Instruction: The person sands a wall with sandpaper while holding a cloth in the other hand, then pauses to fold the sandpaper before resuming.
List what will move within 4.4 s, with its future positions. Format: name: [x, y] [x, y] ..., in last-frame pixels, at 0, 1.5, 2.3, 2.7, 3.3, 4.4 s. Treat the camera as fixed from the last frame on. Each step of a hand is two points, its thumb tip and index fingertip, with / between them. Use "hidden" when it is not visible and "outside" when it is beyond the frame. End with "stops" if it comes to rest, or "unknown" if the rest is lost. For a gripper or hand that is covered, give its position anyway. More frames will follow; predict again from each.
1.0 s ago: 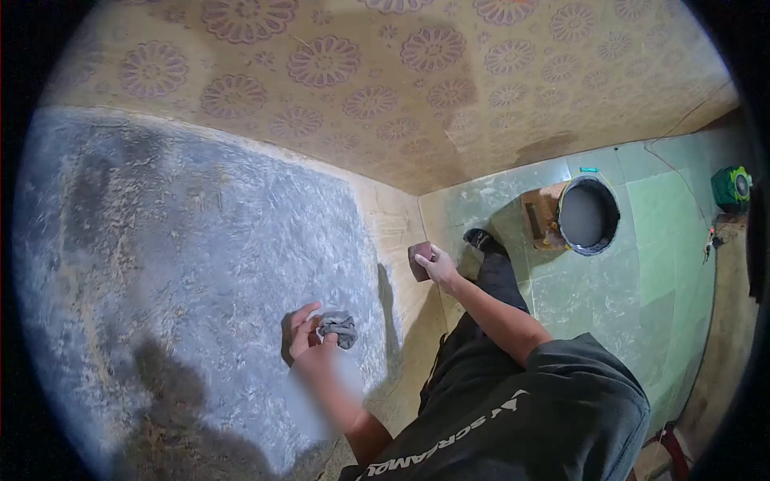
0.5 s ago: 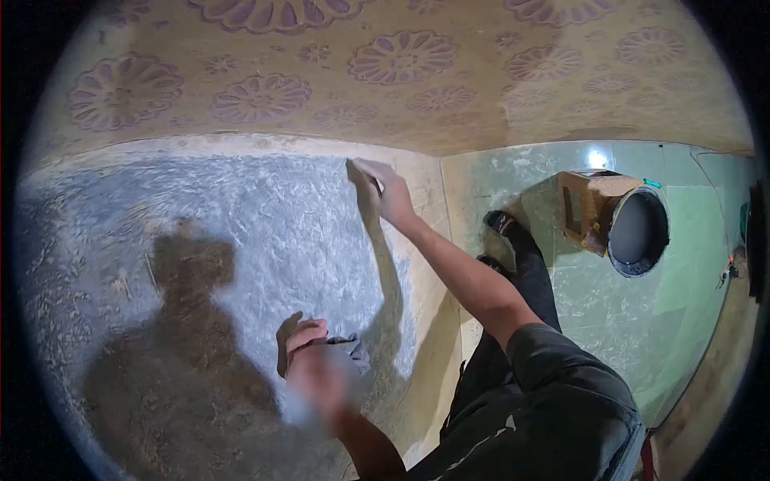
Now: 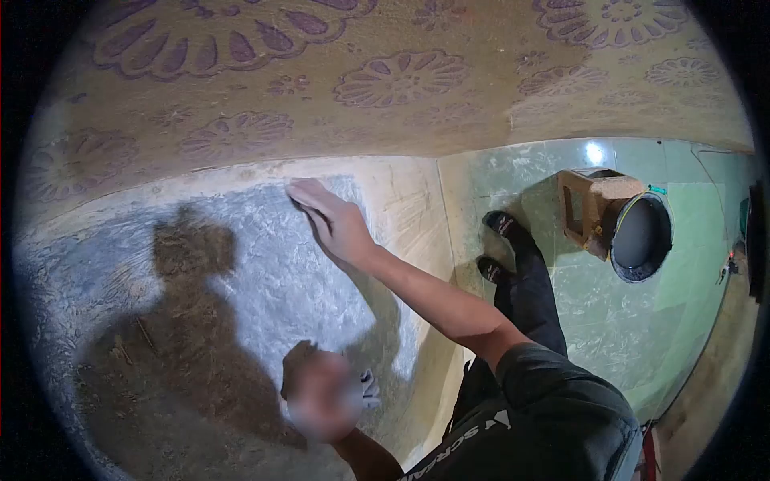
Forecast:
reddish-brown sandpaper: [306, 197] [344, 182] [356, 192] [354, 182] [315, 186] [326, 185]
left hand: [361, 396]/[341, 380] [346, 375]/[328, 374] [343, 393]/[329, 383] [344, 395]/[328, 383] [345, 389]/[330, 378] [343, 371]/[333, 367]
right hand: [312, 210]/[295, 193] [349, 192]/[336, 175] [350, 199]/[339, 183] [357, 186]/[346, 173] [320, 198]/[304, 184] [336, 198]/[321, 181]

